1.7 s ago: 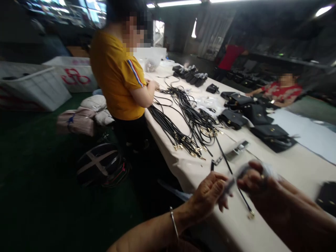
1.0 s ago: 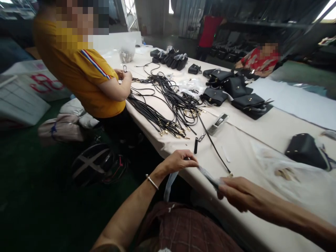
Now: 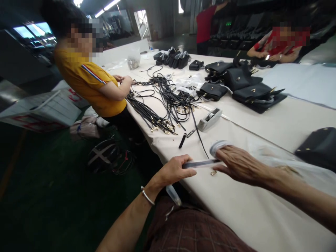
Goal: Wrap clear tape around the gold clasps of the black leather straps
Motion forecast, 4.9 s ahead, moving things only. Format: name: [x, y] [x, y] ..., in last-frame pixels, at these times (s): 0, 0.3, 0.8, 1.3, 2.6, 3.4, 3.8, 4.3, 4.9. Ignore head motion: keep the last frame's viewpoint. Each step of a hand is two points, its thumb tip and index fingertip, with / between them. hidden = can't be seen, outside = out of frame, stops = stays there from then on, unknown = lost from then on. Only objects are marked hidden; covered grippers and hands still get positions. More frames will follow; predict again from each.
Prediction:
strap in translucent white sleeve: [211, 157] [207, 172] [212, 123] [196, 155] [190, 170] [197, 161] [198, 159] [194, 155] [199, 156]
left hand: [196, 174]/[195, 170] [195, 165]/[192, 167] [199, 154]/[197, 149] [196, 178]/[197, 175] [185, 167]/[185, 172] [196, 166]/[194, 171] [195, 164]/[198, 164] [195, 164]/[195, 165] [194, 163]/[196, 162]
right hand: [213, 165]/[217, 161] [208, 168]/[208, 187] [221, 119]/[208, 115] [196, 170]/[199, 162] [191, 185]/[191, 182] [207, 167]/[199, 165] [201, 166]/[199, 166] [197, 147]/[196, 142] [213, 150]/[211, 149]

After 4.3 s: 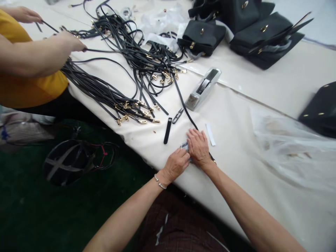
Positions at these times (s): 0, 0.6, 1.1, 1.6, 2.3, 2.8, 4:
strap in translucent white sleeve: [186, 149] [192, 149] [172, 165] [204, 206] [215, 195] [199, 184] [159, 124]
small white paper strip: [211, 134] [205, 142] [200, 150] [209, 214] [212, 215] [192, 197] [152, 129]
left hand: [189, 160]/[189, 159] [188, 159]/[191, 157] [164, 178]/[163, 170] [207, 242]/[198, 210] [215, 220]/[209, 206] [191, 196]/[191, 195] [152, 133]/[153, 131]
right hand: [190, 139]/[187, 130] [208, 135]/[206, 133] [204, 152]/[202, 148] [202, 222]/[193, 200] [217, 218]/[206, 195] [197, 196]/[194, 190] [152, 130]/[157, 133]

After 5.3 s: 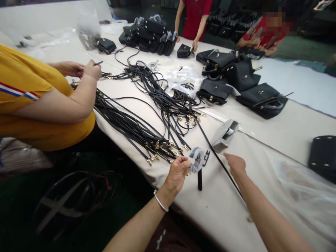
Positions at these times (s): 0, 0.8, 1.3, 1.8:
strap in translucent white sleeve: [196, 160] [196, 160] [194, 165] [185, 130]
left hand: [192, 162]/[188, 161] [195, 169]/[189, 168] [193, 171]/[191, 170] unknown
right hand: [224, 148]/[224, 150] [196, 166]/[203, 166] unknown

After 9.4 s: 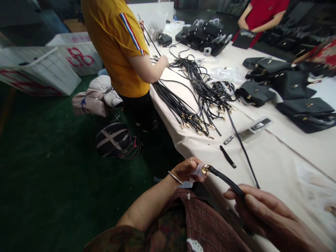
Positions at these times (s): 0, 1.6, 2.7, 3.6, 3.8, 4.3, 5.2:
black leather strap with gold clasps: [228, 182] [218, 171] [249, 187] [233, 175] [232, 176] [236, 177] [239, 179]
long translucent sleeve: [193, 175] [188, 168] [190, 175] [224, 172] [191, 156] [225, 172] [230, 178]
left hand: [192, 162]/[205, 174] [187, 161]/[200, 167] [212, 180]/[212, 180] [228, 181]/[225, 171] [228, 181]/[228, 165] [226, 178]/[222, 173] [232, 184]/[233, 182]
right hand: [245, 193]/[229, 196] [226, 174]/[216, 183] [239, 188]/[238, 194] [233, 174]/[229, 175] [234, 179]/[225, 177] [242, 178]/[239, 184] [244, 183]/[233, 173]

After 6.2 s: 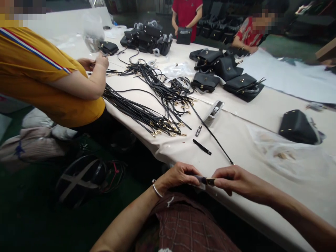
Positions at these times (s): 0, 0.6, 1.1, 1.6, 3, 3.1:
black leather strap with gold clasps: [208, 181] [213, 177] [227, 187] [278, 192] hidden hidden
long translucent sleeve: [200, 179] [173, 165] [185, 176] [201, 189] hidden hidden
left hand: [201, 185]/[202, 180] [202, 179]/[202, 176] [207, 178]/[205, 183] [204, 181]/[200, 187] unknown
right hand: [212, 183]/[213, 191] [215, 180]/[220, 191] [233, 190]/[242, 200] unknown

